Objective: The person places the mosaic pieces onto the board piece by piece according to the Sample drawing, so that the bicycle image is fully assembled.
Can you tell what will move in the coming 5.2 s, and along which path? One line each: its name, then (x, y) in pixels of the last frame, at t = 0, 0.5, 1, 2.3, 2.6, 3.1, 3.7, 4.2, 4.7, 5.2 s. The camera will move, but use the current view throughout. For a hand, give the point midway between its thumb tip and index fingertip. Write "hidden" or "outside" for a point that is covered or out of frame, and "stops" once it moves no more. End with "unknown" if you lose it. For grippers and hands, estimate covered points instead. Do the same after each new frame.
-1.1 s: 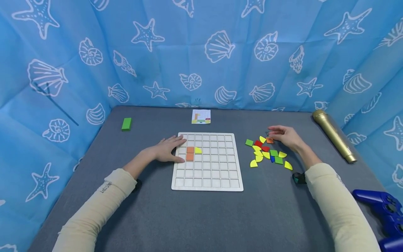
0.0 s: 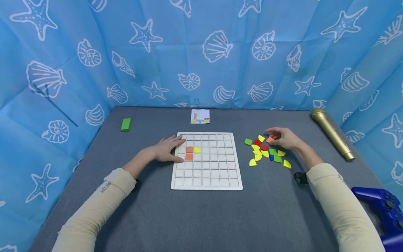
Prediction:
orange square mosaic tile: (270, 140) (273, 139) (274, 135) (241, 144) (231, 149) (216, 156) (204, 161) (199, 162) (194, 163) (190, 163)
right hand: (271, 138) (275, 139) (278, 134) (246, 143) (236, 148) (222, 155) (210, 159) (203, 161) (198, 162) (195, 162)

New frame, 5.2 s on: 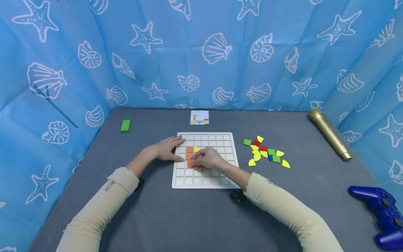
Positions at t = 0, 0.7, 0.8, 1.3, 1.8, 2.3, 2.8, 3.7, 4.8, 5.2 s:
right hand: (195, 162) (194, 163) (194, 162) (195, 159) (195, 158) (198, 156) (216, 149) (256, 148) (255, 152) (252, 153)

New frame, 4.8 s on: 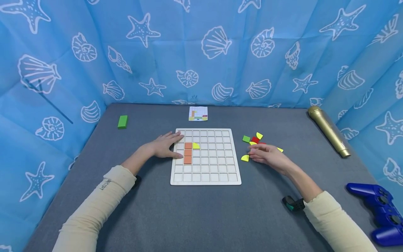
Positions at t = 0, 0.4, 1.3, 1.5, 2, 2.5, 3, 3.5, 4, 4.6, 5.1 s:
yellow quarter-circle mosaic tile: (245, 158) (244, 159) (243, 158) (244, 158) (242, 157) (230, 157) (211, 161) (197, 165) (184, 168) (179, 168) (178, 169)
right hand: (255, 149) (251, 151) (246, 157) (246, 157) (245, 157) (234, 156) (215, 160) (201, 163) (189, 167) (184, 167) (183, 165)

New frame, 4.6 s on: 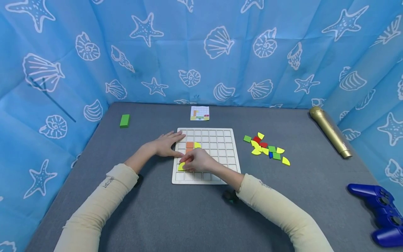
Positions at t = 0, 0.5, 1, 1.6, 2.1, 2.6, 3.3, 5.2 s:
right hand: (186, 166) (185, 164) (185, 162) (184, 159) (178, 157) (174, 161) (182, 156) (270, 135)

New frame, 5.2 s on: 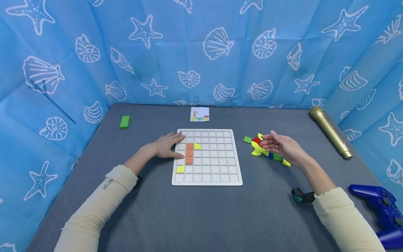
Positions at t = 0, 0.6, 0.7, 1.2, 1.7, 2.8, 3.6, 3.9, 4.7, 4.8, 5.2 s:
yellow quarter-circle mosaic tile: (286, 163) (286, 163) (286, 163) (286, 163) (286, 162) (286, 156) (265, 158) (255, 156) (229, 163) (225, 164) (212, 169)
right hand: (270, 136) (288, 141) (290, 142) (290, 148) (286, 154) (287, 156) (269, 157) (258, 156) (232, 163) (229, 164) (215, 169)

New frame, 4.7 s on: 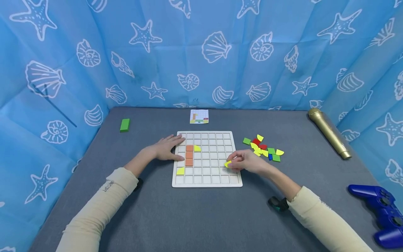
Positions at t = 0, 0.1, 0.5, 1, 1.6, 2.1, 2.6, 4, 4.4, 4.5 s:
yellow quarter-circle mosaic tile: (228, 164) (224, 165) (211, 170) (196, 174) (184, 177) (181, 178) stops
right hand: (232, 164) (228, 165) (215, 170) (200, 173) (189, 176) (185, 178) (185, 176) (184, 174) (181, 172) (182, 171)

